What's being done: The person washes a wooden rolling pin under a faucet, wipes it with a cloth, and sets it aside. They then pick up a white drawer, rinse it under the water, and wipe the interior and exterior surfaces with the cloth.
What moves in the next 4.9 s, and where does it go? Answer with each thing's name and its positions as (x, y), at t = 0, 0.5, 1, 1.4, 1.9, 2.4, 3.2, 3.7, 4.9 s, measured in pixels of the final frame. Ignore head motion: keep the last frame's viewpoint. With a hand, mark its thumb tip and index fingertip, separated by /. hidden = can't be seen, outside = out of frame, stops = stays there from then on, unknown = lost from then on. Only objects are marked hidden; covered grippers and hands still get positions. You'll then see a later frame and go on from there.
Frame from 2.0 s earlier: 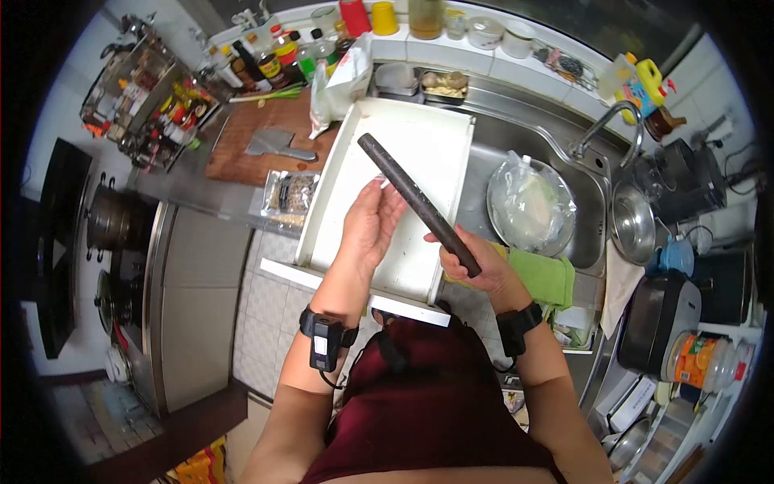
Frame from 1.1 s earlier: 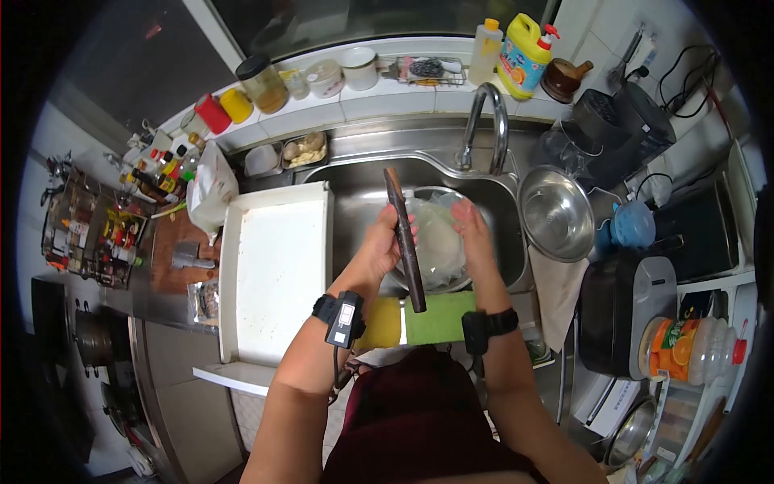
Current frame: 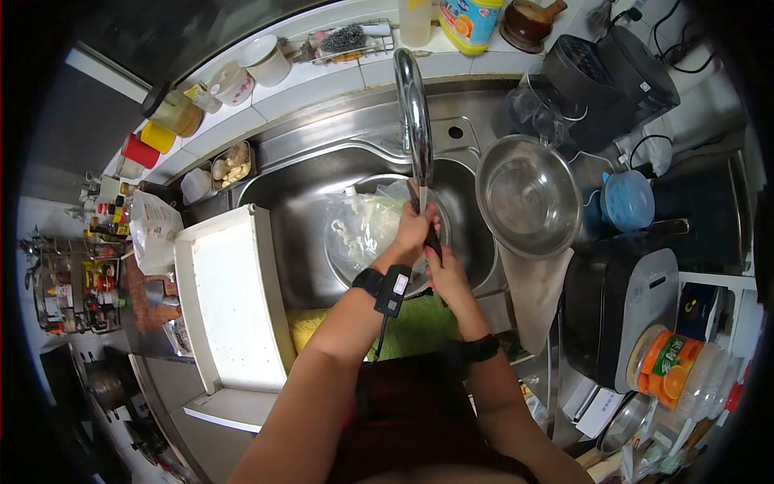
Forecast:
left hand: (433, 200)/(428, 205) (435, 203)/(429, 209) (395, 170)/(403, 175) (434, 204)/(427, 203) (418, 207)/(423, 232) (393, 229)/(407, 262) (405, 214)/(407, 245) (402, 256)/(392, 253) (415, 241)/(408, 228)
right hand: (428, 248)/(430, 258) (439, 238)/(428, 257) (439, 238)/(420, 264) (434, 224)/(422, 234) (434, 189)/(424, 199) (436, 181)/(436, 191) (447, 186)/(439, 195) (467, 171)/(455, 182) (445, 173)/(441, 186)

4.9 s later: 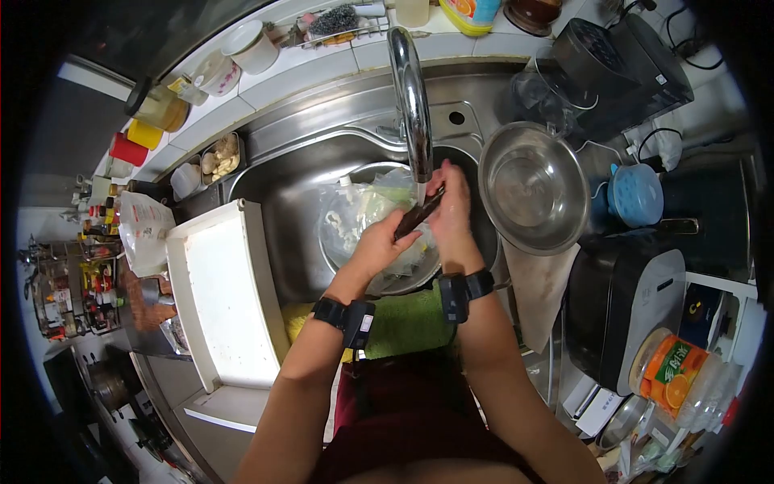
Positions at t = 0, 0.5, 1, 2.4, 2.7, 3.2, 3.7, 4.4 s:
dark wooden rolling pin: (417, 215) (425, 201) (421, 211) (423, 205) (425, 204) (412, 222) (424, 227) (419, 227)
left hand: (414, 236)/(406, 222) (359, 216)/(367, 223) (378, 225)/(380, 234) (432, 214)/(424, 196) (387, 238)/(376, 227) (387, 188)/(386, 160) (388, 141)/(385, 135) (403, 257)/(396, 231)
right hand: (446, 165)/(442, 178) (493, 162)/(482, 171) (486, 165)/(464, 173) (442, 182)/(453, 177) (468, 172)/(470, 168) (409, 192)/(412, 188) (420, 194)/(419, 194) (461, 200)/(433, 197)

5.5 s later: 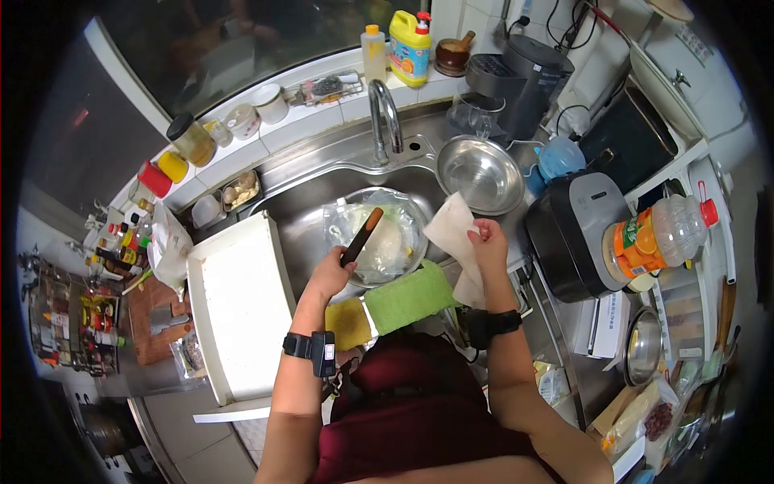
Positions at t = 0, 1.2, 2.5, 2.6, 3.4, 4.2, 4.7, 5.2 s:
dark wooden rolling pin: (359, 240) (370, 241) (361, 196) (361, 203) (295, 202) (283, 207) (278, 215) (277, 219)
beige cloth: (457, 242) (364, 210) (348, 223) (355, 214) (343, 246) (361, 232) (361, 223) (385, 225)
left hand: (353, 264)/(345, 253) (367, 269)/(349, 266) (367, 248)/(353, 229) (360, 260)/(350, 273) (262, 169)/(272, 172) (291, 208)/(300, 204) (280, 223)/(294, 219) (277, 224)/(291, 220)
right hand: (468, 232)/(472, 224) (388, 181)/(373, 186) (361, 196)/(348, 200) (365, 195)/(349, 201) (336, 236)/(329, 242) (348, 203)/(333, 207) (374, 190)/(350, 193) (383, 197)/(369, 200)

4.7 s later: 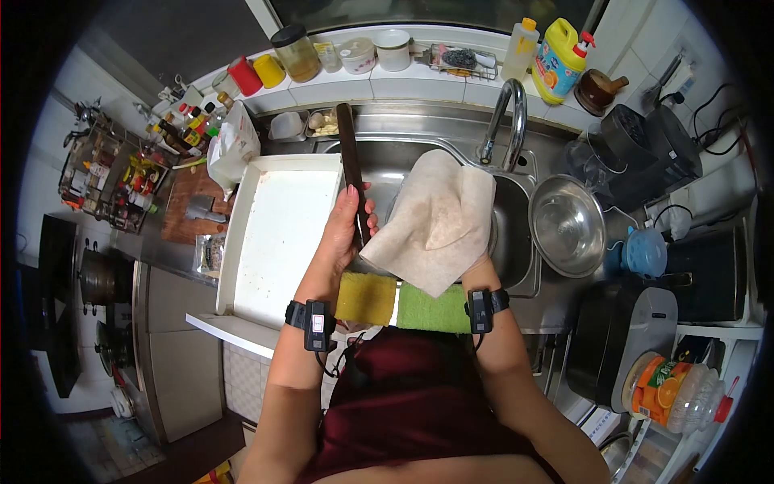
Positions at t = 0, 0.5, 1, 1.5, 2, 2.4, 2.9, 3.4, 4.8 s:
dark wooden rolling pin: (353, 177) (351, 181) (384, 191) (432, 231) (447, 231) (444, 226) (426, 213) (411, 210) (268, 214)
beige cloth: (435, 223) (457, 230) (444, 206) (446, 192) (465, 193) (456, 189) (413, 213) (408, 206) (320, 281)
left hand: (351, 187)/(368, 187) (348, 188)/(365, 187) (375, 200)/(394, 207) (431, 245)/(420, 258) (425, 251)/(429, 281) (430, 246)/(414, 270) (429, 248)/(408, 257) (389, 184)/(383, 167) (273, 204)/(286, 210)
right hand: (465, 195)/(439, 186) (469, 201)/(453, 196) (479, 199)/(454, 185) (462, 176)/(442, 166) (487, 189)/(467, 177) (475, 177)/(456, 167) (425, 192)/(406, 189) (411, 191)/(417, 205) (293, 231)/(302, 240)

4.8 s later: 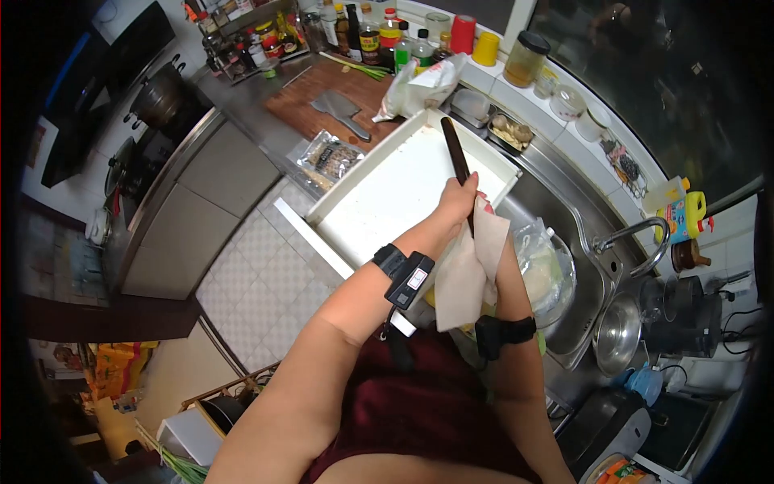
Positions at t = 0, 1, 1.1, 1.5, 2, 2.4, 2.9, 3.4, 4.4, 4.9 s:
dark wooden rolling pin: (462, 177) (354, 131) stops
beige cloth: (468, 266) (451, 245) (457, 251) (501, 278) (459, 257) (458, 259) (471, 274) (472, 275) (456, 172) (430, 123)
white drawer: (399, 206) (399, 206) (399, 206) (399, 206) (399, 206) (409, 214) (420, 226) stops
white printed plastic bag: (422, 88) (422, 88) (422, 88) (422, 88) (422, 88) (422, 88) (422, 88) (422, 88) (439, 108) (402, 84)
left hand: (474, 172)/(472, 185) (376, 132)/(374, 141) (376, 129)/(376, 136) (324, 133)/(329, 129) (282, 198)/(262, 208) (327, 237)/(328, 230) (338, 240)/(338, 231) (339, 234)/(327, 219) (425, 155)/(432, 142) (395, 105)/(388, 87)
right hand: (480, 210)/(470, 220) (482, 219)/(466, 223) (488, 223)/(473, 227) (517, 247)/(516, 247) (457, 227)/(468, 238) (460, 236)/(462, 244) (472, 254)/(477, 264) (478, 250)/(486, 255) (466, 147)/(461, 115) (433, 94)/(422, 66)

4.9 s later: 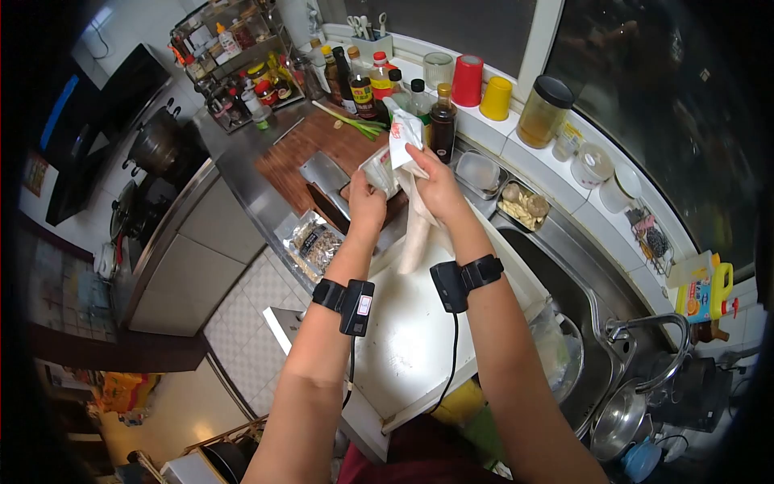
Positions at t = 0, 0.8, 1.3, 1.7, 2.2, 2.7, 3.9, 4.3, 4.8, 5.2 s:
beige cloth: (417, 224) (449, 248) (479, 390) (441, 410) (430, 409) (470, 440) (530, 465) (567, 443) (565, 416) (581, 391)
white drawer: (414, 321) (414, 321) (414, 321) (414, 317) (416, 315) (469, 342) (521, 378) (520, 376) (509, 373) (495, 366)
white printed plastic bag: (393, 155) (396, 137) (395, 148) stops
left hand: (381, 191)/(373, 166) (399, 198)/(398, 167) (302, 305)/(290, 279) (309, 351)/(283, 328) (320, 366)/(316, 343) (377, 397)/(375, 364) (481, 410)/(461, 384) (484, 412)/(460, 383) (533, 397)/(520, 358) (553, 422)/(559, 412)
right hand: (422, 183)/(407, 144) (458, 213)/(446, 189) (515, 360)/(508, 356) (466, 364)/(483, 364) (460, 368)/(462, 364) (506, 409)/(507, 399) (562, 436)/(568, 439) (589, 414)/(594, 402) (593, 380)/(595, 371) (615, 357)/(619, 350)

